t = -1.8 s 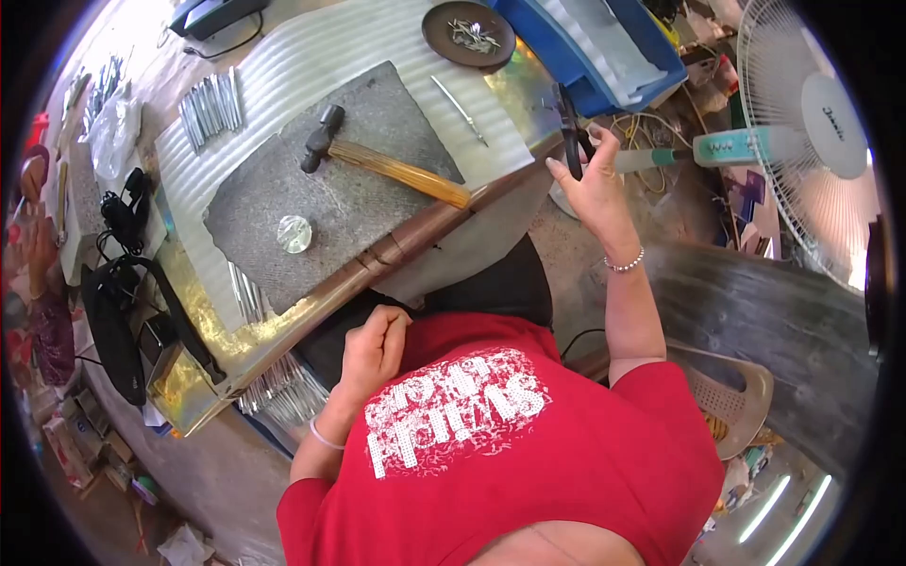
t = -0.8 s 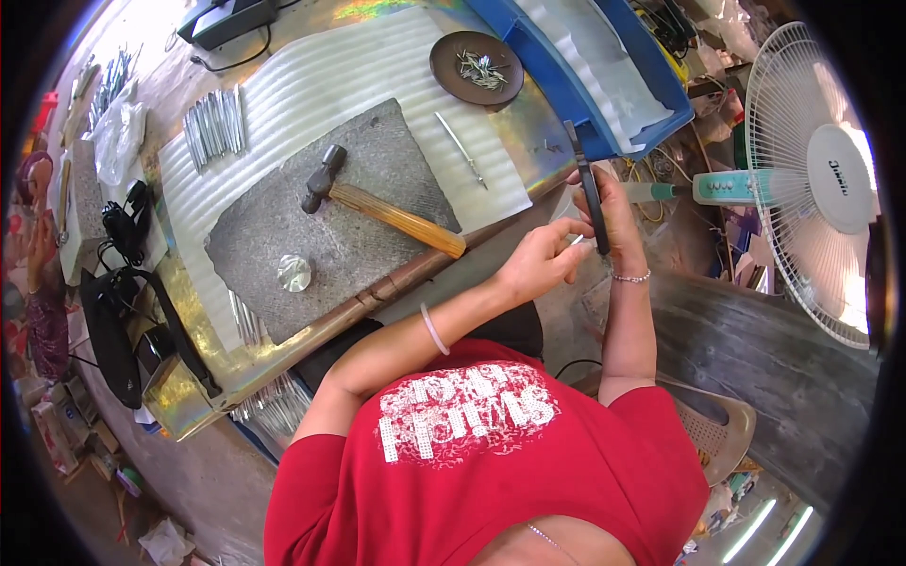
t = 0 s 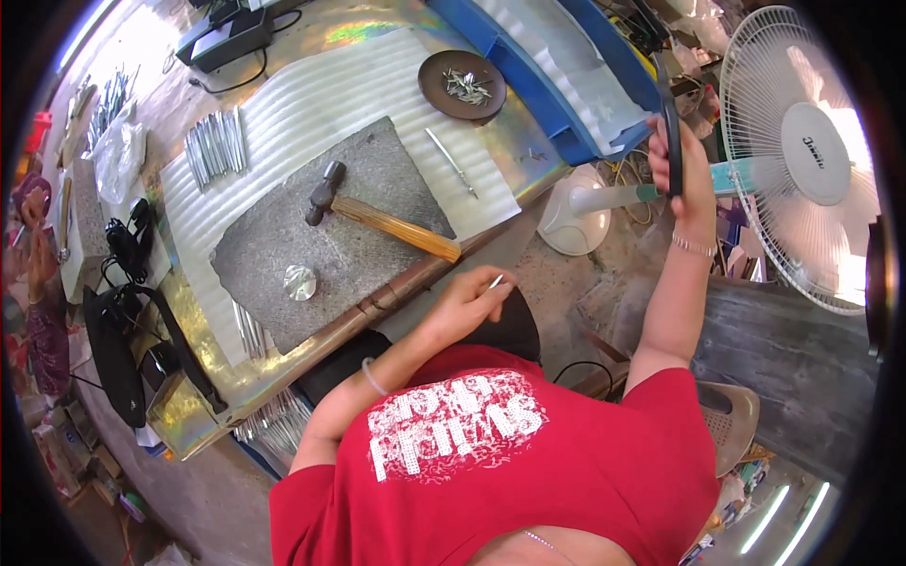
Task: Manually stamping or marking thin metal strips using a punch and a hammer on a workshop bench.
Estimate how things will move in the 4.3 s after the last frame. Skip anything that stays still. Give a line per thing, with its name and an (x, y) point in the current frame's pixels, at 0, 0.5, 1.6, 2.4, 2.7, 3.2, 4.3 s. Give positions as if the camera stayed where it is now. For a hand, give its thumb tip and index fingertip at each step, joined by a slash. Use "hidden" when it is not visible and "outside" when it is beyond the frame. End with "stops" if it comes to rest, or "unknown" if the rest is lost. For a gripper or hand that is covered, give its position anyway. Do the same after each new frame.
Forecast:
black-handled pliers: (670, 127) (582, 82) (573, 82) stops
wooden-handled ball-peen hammer: (372, 218) (372, 218) (372, 218) (535, 167) (485, 87) (474, 71) (368, 265)
thin silver metal strip: (495, 283) hidden (271, 353) (257, 385) (238, 373) (280, 365) (286, 327)
left hand: (511, 290)/(516, 286) (386, 359)/(400, 344) (236, 375)/(230, 366) (277, 393)/(278, 333) (271, 407)/(250, 374) (292, 379)/(291, 360) (296, 334)/(304, 315)
right hand: (664, 125)/(650, 125) (590, 85)/(595, 96) (416, 241)/(413, 196) (508, 184)/(507, 173) (480, 94)/(486, 86) (474, 86)/(484, 86) (350, 316)/(350, 307)

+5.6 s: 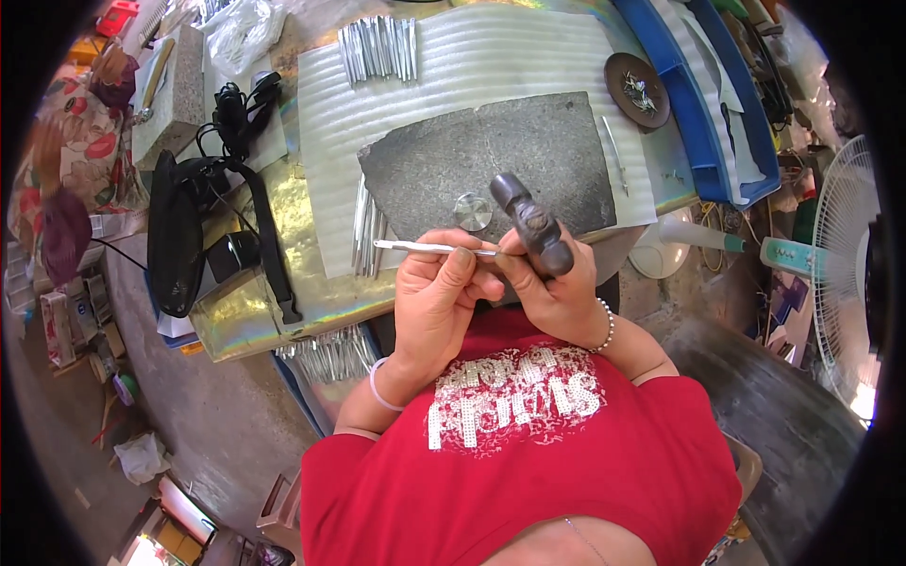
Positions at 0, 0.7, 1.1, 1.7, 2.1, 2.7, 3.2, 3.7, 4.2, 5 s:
wooden-handled ball-peen hammer: (541, 248) (500, 199) (542, 187) (539, 192) (539, 195) (528, 241) (546, 228) (587, 265) (516, 255) (573, 271)
thin silver metal strip: (433, 249) (383, 238) (409, 225) (403, 223) (408, 222) (456, 227) (495, 231) hidden hidden hidden
left hand: (455, 251)/(468, 240) (424, 242)/(426, 234) (451, 223)/(457, 217) (448, 220)/(452, 214) (451, 220)/(453, 212) (474, 247)/(484, 227) (477, 234)/(480, 222) (477, 232)/(485, 224) (486, 249)/(488, 228) (477, 232)/(483, 223)
right hand: (499, 263)/(512, 244) (491, 230)/(485, 183) (520, 212)/(520, 194) (519, 216)/(520, 201) (518, 218)/(519, 200) (511, 273)/(502, 219) (541, 263)/(539, 201) (605, 306)/(592, 242) (500, 286)/(490, 235) (595, 306)/(572, 236)

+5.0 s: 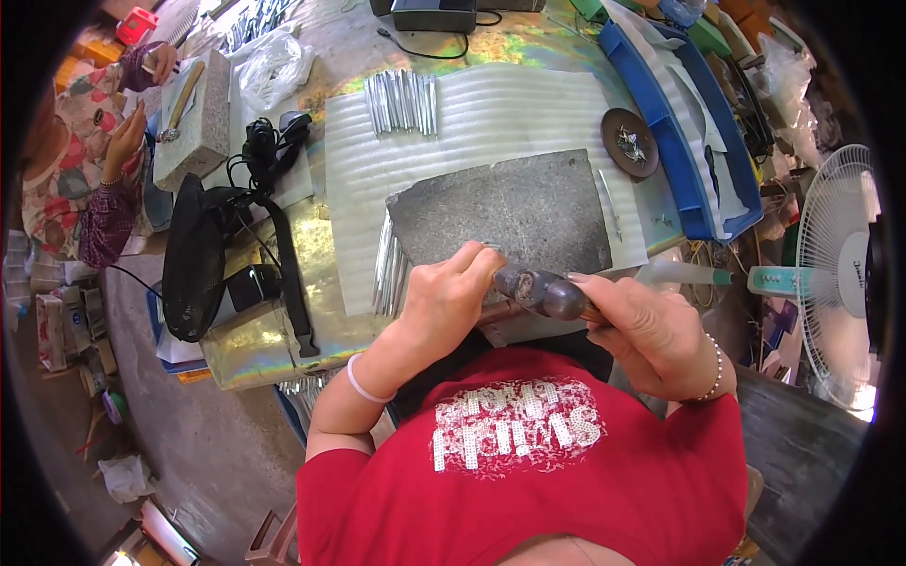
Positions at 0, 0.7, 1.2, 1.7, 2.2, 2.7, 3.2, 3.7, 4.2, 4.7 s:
wooden-handled ball-peen hammer: (580, 304) (658, 388) (548, 217) (536, 224) stops
thin silver metal strip: hidden (501, 276) (410, 238) (437, 279) (482, 289) (506, 296) (518, 298) (531, 302) (534, 309) (518, 318)
thin silver metal strip with pin: (610, 205) (610, 205) (610, 205) (610, 205) (616, 197) (648, 249) (547, 315) (539, 303) (541, 308) (518, 326)
left hand: (491, 276)/(497, 269) (492, 275)/(497, 269) (425, 240)/(446, 247) (460, 292)/(458, 266) (491, 301)/(501, 279) (512, 304)/(519, 269) (513, 316)/(515, 300) (520, 329)/(515, 312) (526, 333)/(516, 321) (527, 316)/(520, 305)
right hand: (597, 334)/(581, 275) (630, 360)/(616, 320) (562, 249)/(557, 208) (609, 195)/(612, 176) (608, 202)/(615, 194) (637, 246)/(632, 227) (546, 301)/(537, 293) (525, 316)/(531, 302) (529, 323)/(542, 312) (528, 267)/(539, 283)

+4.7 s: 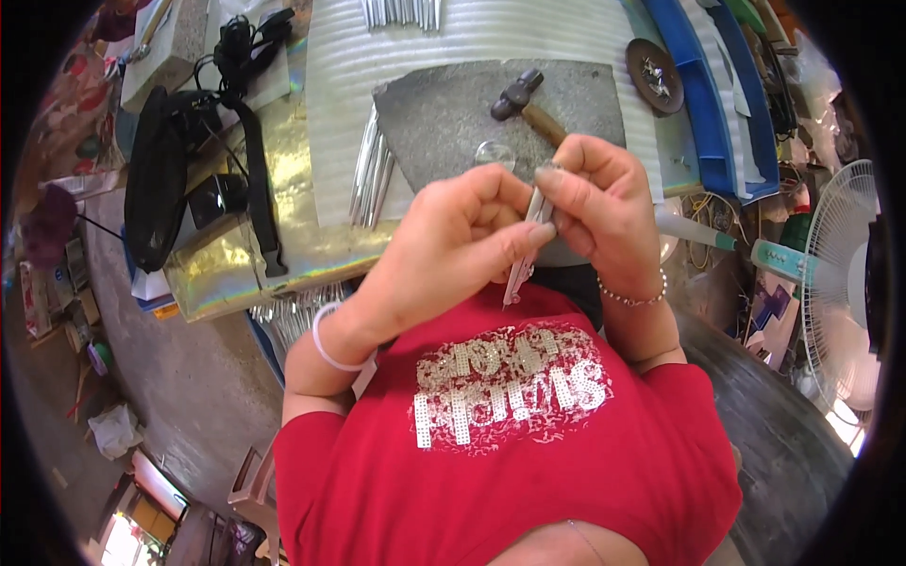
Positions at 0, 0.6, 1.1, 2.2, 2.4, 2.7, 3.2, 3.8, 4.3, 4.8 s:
thin silver metal strip: (527, 233) (520, 251) (557, 216) (540, 267) (527, 257) (517, 238) (514, 231) (435, 138) (419, 10) hidden
thin silver metal strip with pin: (535, 238) (527, 257) (605, 225) (628, 131) stops
left hand: (539, 232)/(529, 219) (554, 222)/(528, 230) (573, 209)/(556, 212) (538, 279)/(532, 265) (527, 266)/(522, 257) (517, 253)/(511, 247) (513, 232)/(512, 230) (369, 108)/(387, 99) outside (378, 169)/(358, 128)
right hand: (546, 170)/(557, 192) (542, 173)/(549, 193) (621, 139)/(613, 159) (541, 231)/(537, 233) (527, 216)/(520, 225) (514, 205)/(509, 209) (506, 187)/(504, 193) (513, 215)/(508, 146) (566, 232)/(562, 216) (546, 208)/(546, 195)

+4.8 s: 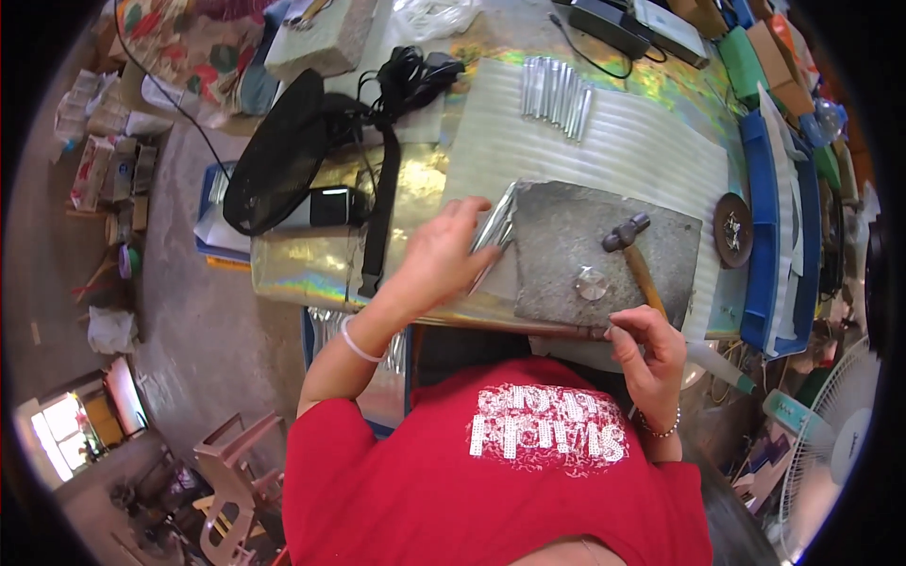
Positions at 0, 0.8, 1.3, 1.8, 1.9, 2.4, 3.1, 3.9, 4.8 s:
wooden-handled ball-peen hammer: (638, 269) (638, 269) (635, 269) (678, 288) (724, 295) (737, 231) (753, 225) (758, 227) (624, 327)
thin silver metal strip: hidden (478, 205) (425, 201) (412, 234) (451, 252) (518, 273) (522, 277) (533, 303) (548, 289)
left hand: (490, 246)/(486, 203) (477, 226)/(461, 199) (421, 230)/(425, 216) (428, 275)/(434, 249) (463, 284)/(472, 261) (539, 304)/(536, 283) (540, 305)/(539, 284) (544, 325)/(550, 303) (547, 297)/(564, 296)
right hand: (614, 333)/(617, 322) (570, 351)/(572, 334) (635, 308)/(647, 281) (678, 295)/(686, 278) (715, 290)/(718, 283) (733, 245)/(738, 246) (741, 234)/(739, 235) (746, 227)/(745, 229) (591, 346)/(598, 338)

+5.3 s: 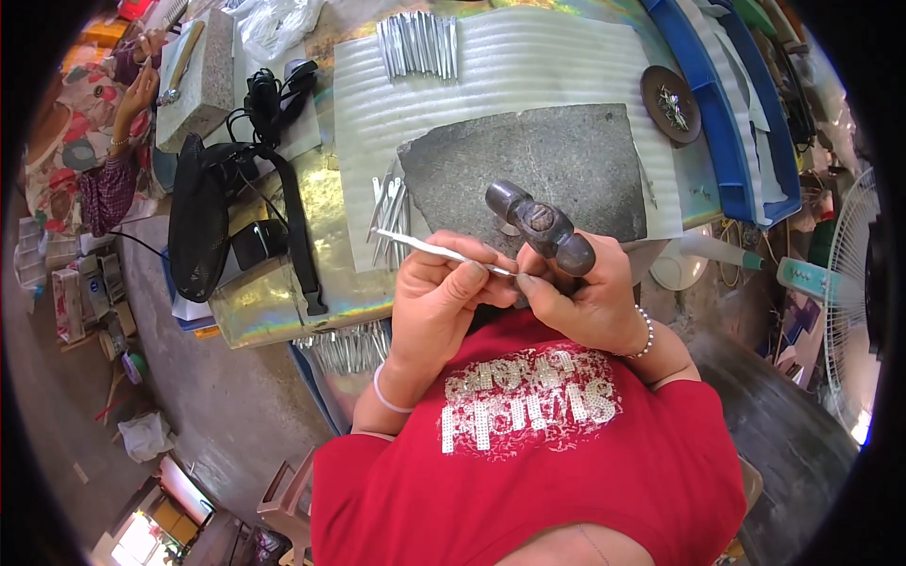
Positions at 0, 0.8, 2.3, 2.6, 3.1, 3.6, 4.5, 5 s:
wooden-handled ball-peen hammer: (552, 255) (532, 209) (559, 288) (654, 235) (644, 289) (612, 286) (771, 424) (627, 192)
thin silver metal strip: (439, 252) (426, 230) (521, 253) (528, 251) (529, 246) (518, 240) (532, 233) (418, 194)
left hand: (469, 265)/(484, 253) (468, 240)/(470, 234) (515, 258)/(529, 231) (507, 242)/(520, 229) (511, 238)/(519, 228) (504, 237)/(515, 229) (512, 232)/(520, 227) (449, 201)/(469, 207)
right hand: (530, 279)/(531, 273) (524, 237)/(523, 191) (543, 288)/(548, 263) (612, 277)/(609, 203) (641, 330)/(640, 261) (637, 333)/(632, 272) (657, 344)/(666, 283) (638, 225)/(636, 172)

